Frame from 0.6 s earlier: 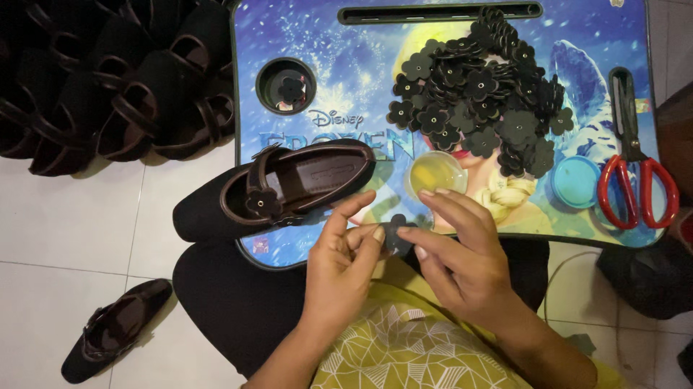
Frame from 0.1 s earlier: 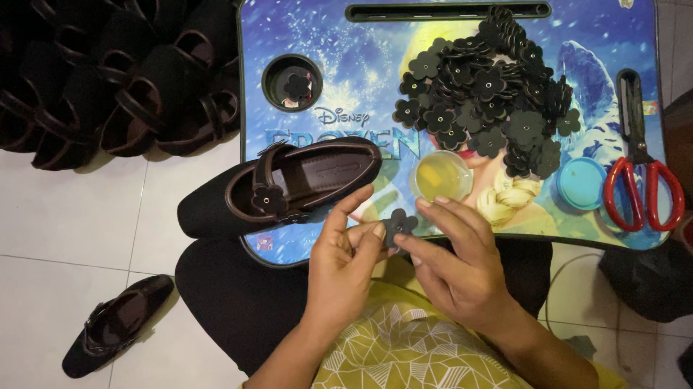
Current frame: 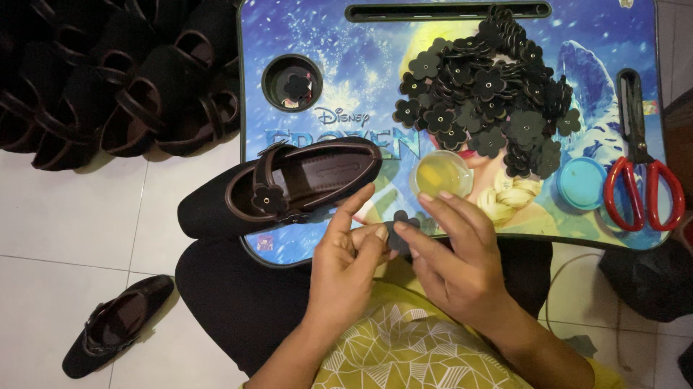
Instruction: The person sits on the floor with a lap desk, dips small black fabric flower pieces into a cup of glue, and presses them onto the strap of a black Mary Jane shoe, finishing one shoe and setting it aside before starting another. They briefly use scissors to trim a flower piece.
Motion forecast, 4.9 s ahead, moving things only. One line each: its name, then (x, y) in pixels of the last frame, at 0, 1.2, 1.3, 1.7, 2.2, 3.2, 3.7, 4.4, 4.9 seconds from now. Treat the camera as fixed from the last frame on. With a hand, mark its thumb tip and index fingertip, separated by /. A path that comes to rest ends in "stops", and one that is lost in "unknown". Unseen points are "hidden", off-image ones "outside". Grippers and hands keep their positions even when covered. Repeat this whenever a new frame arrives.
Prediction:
black fabric flower piece: (401, 230) (372, 236) (369, 235) (359, 255) (346, 283) (322, 217) (298, 227) (295, 229) (287, 235)
black Mary Jane shoe: (280, 187) (280, 187) (280, 187) (280, 187) (280, 187) (286, 190) (286, 208) stops
left hand: (382, 229)/(371, 187) (352, 233)/(343, 192) (348, 234)/(339, 194) (336, 247)/(335, 205) (331, 270)/(341, 231) (237, 164)/(260, 141) (246, 216)/(247, 171) (261, 221)/(251, 176) (261, 222)/(250, 177)
right hand: (420, 249)/(402, 226) (405, 257)/(384, 245) (397, 258)/(373, 247) (387, 246)/(385, 226) (364, 271)/(361, 219) (342, 208)/(326, 149) (312, 212)/(291, 154) (309, 217)/(284, 152) (299, 222)/(266, 156)

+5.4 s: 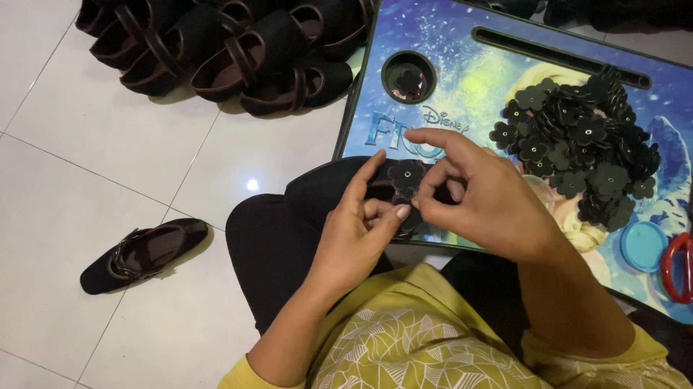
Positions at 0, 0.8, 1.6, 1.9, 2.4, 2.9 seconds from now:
black fabric flower piece: (408, 214) (407, 212) (409, 210) (406, 185) (390, 181) (385, 181)
black Mary Jane shoe: (388, 193) (387, 193) (388, 194) (389, 176) (386, 171) (384, 170)
left hand: (405, 212)/(378, 152) (400, 208)/(379, 155) (403, 208)/(383, 157) (393, 157)/(380, 128) (376, 175)/(356, 132) (365, 159)/(359, 132)
right hand: (424, 204)/(413, 136) (422, 210)/(428, 149) (419, 211)/(426, 151) (431, 187)/(454, 121) (408, 178)/(432, 117) (399, 183)/(427, 117)

